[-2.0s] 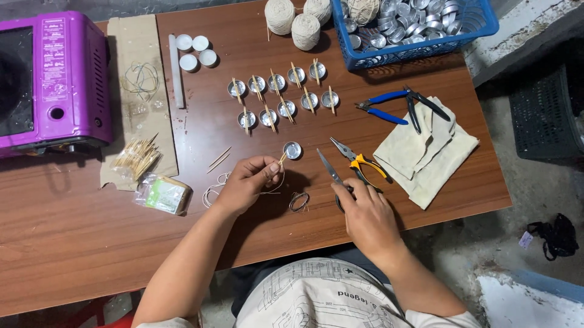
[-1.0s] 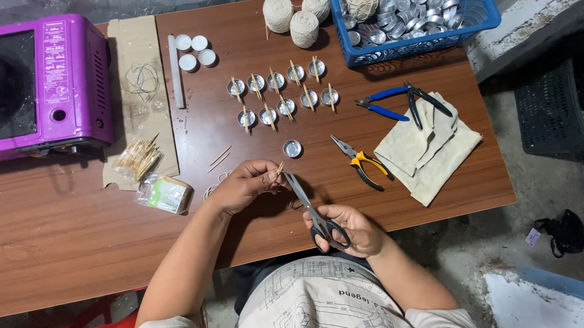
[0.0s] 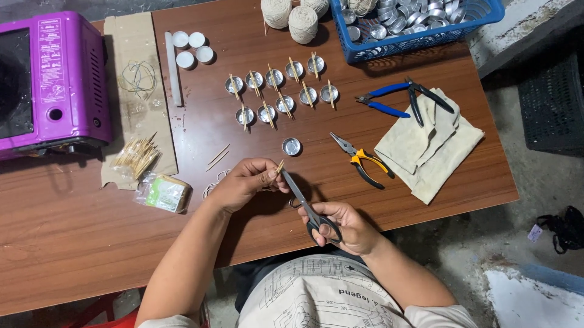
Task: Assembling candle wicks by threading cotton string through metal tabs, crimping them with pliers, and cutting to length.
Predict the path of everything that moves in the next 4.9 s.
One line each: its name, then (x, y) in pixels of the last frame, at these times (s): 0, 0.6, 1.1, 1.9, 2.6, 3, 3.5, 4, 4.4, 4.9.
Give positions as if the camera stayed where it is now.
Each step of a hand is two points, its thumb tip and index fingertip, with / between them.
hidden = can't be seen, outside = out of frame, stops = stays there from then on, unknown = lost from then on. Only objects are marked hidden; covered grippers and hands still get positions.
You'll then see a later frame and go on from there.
black-handled scissors: (311, 212) (341, 179) (332, 182) (290, 172) stops
toothpick pair wick holder: (278, 169) (278, 159) (264, 144) (276, 157) (291, 173) (295, 175) (299, 180) stops
small dark wire coil: (295, 201) (295, 201) (295, 201) (296, 188) (280, 207) (283, 205) (293, 205) (302, 204) (308, 200) (311, 194)
left hand: (280, 172)/(283, 180) (279, 164)/(282, 170) (264, 148)/(269, 152) (279, 159)/(283, 165) (289, 175)/(291, 179) (295, 179)/(295, 184) (297, 182)/(298, 188) (295, 184)/(292, 189) stops
right hand: (318, 228)/(304, 213) (347, 198)/(342, 184) (347, 193)/(341, 183) (317, 187)/(315, 187) (302, 209)/(298, 189) (299, 193)/(298, 191) (307, 185)/(310, 183) (310, 183)/(313, 179) (307, 182)/(307, 181) (310, 180)/(307, 178)

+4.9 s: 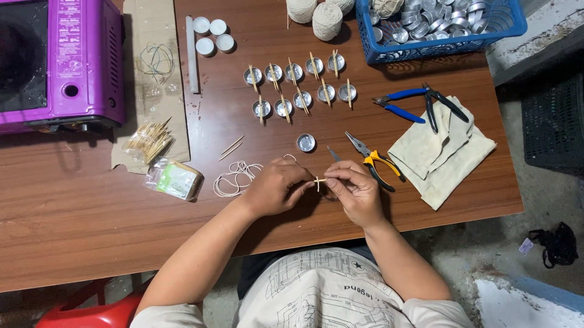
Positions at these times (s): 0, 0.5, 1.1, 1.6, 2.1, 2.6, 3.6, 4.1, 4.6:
black-handled scissors: (337, 158) (337, 158) (356, 178) (354, 219) (338, 224) (333, 222) stops
toothpick pair wick holder: (318, 180) (308, 169) (303, 159) (306, 164) (315, 168) stops
left hand: (313, 184)/(311, 185) (304, 172)/(304, 173) (300, 163)/(301, 166) (305, 167)/(309, 172) (311, 170)/(313, 175) (312, 171)/(315, 177) stops
right hand: (328, 178)/(325, 175) (348, 185)/(342, 169) (365, 195)/(361, 175) (351, 244)/(339, 222) (351, 250)/(328, 239) (339, 243)/(321, 233) (335, 240)/(319, 230) stops

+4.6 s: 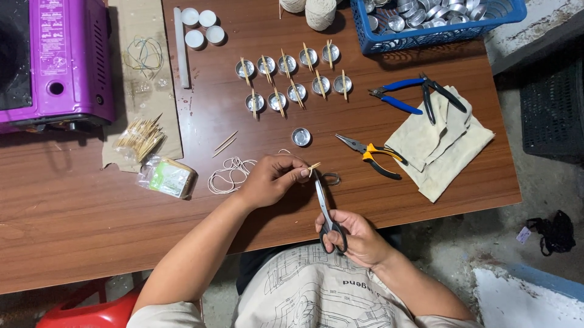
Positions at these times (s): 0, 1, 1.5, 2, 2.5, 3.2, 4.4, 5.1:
black-handled scissors: (327, 216) (353, 173) (358, 181) (363, 192) stops
toothpick pair wick holder: (311, 169) (293, 153) (284, 149) (291, 150) (290, 150) (296, 154) (296, 155) (299, 161)
left hand: (307, 172)/(309, 175) (292, 155)/(297, 159) (285, 152)/(290, 157) (287, 153)/(291, 155) (286, 154)/(291, 156) (291, 157)/(295, 162) (290, 157)/(292, 163) (293, 162)/(294, 166)
right hand: (327, 235)/(317, 225) (363, 195)/(360, 179) (296, 161)/(292, 152) (310, 142)/(305, 120) (309, 142)/(302, 126) (300, 156)/(291, 148) (298, 152)/(294, 152) (303, 157)/(305, 162)

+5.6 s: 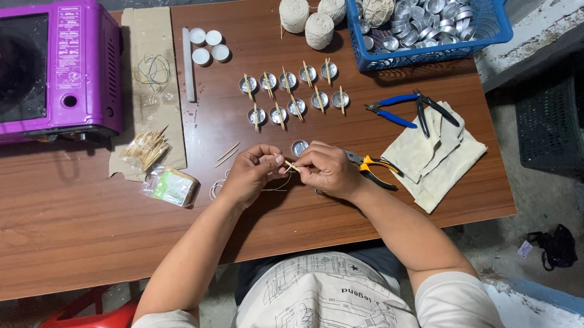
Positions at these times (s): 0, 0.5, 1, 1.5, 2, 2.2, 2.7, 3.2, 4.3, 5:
left hand: (281, 157)/(279, 153) (292, 173)/(296, 171) (300, 169)/(297, 165) (299, 170)/(296, 168) (298, 172)/(295, 167) (298, 171)/(297, 166) (299, 170)/(297, 165) (294, 175)/(295, 173) (299, 174)/(295, 167) (293, 172)/(293, 171)
right hand: (299, 165)/(297, 168) (300, 160)/(303, 165) (307, 146)/(308, 151) (303, 150)/(306, 157) (303, 150)/(306, 158) (303, 148)/(305, 159) (301, 152)/(304, 156) (305, 174)/(305, 176) (299, 158)/(300, 158) (303, 172)/(309, 176)

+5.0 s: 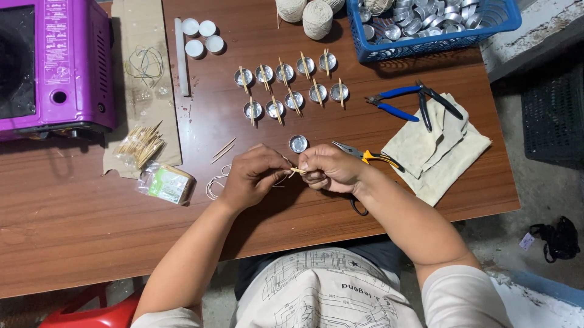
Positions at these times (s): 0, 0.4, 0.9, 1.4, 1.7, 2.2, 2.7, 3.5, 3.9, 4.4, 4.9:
yellow and black needle-nose pliers: (366, 157) (366, 157) (369, 158) (359, 176) (329, 198) (323, 197) (328, 200) (330, 195) (334, 187) (326, 189) (321, 190)
toothpick pair wick holder: (297, 170) (288, 160) (288, 156) (287, 166) (287, 171) (293, 172) (298, 176) (299, 173) (310, 175) (302, 175) (301, 178)
left hand: (291, 169)/(291, 168) (295, 168)/(293, 164) (293, 166)/(291, 163) (296, 175)/(293, 171) (291, 176)/(286, 170) (294, 174)/(289, 170) (296, 176)/(295, 175) (300, 184)/(298, 179) (311, 196)/(315, 180) (308, 189)/(299, 177) (311, 191)/(303, 180)
right hand: (301, 169)/(307, 173) (342, 135)/(337, 122) (372, 177)/(372, 147) (360, 183)/(359, 168) (327, 206)/(329, 194) (323, 205)/(330, 193) (326, 207)/(324, 186) (325, 197)/(322, 179) (328, 192)/(331, 168) (320, 195)/(320, 170) (322, 192)/(307, 176)

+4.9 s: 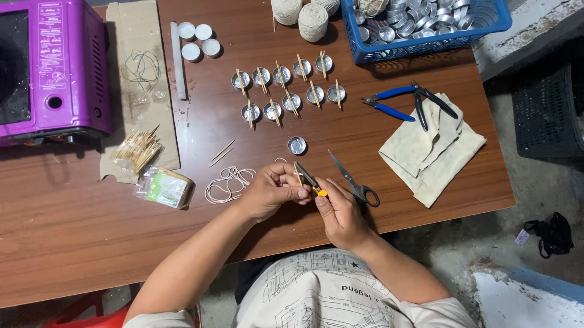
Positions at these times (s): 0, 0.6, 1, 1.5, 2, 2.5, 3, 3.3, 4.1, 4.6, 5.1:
yellow and black needle-nose pliers: (320, 191) (324, 195) (324, 195) (325, 190) (329, 188) (325, 190) (331, 184) (366, 157) (366, 165) stops
toothpick pair wick holder: (299, 179) (293, 174) (291, 173) (297, 175) (304, 178) (302, 174) (293, 160) (294, 161) (306, 175) (304, 174) (303, 168)
left hand: (310, 193)/(301, 181) (286, 172)/(289, 171) (284, 171)/(276, 149) (295, 188)/(301, 189) (307, 173)/(302, 168) (308, 184)/(309, 180) (299, 172)/(298, 167) (300, 171)/(295, 164) (313, 188)/(311, 180) (312, 184)/(310, 178) (313, 178)/(310, 170)
right hand: (321, 193)/(306, 178) (327, 199)/(308, 190) (326, 198)/(311, 189) (322, 192)/(315, 176) (321, 192)/(322, 170) (318, 194)/(318, 170) (322, 189)/(328, 163) (356, 162)/(366, 144) (319, 185)/(314, 170) (317, 181)/(303, 171) (309, 184)/(305, 164)

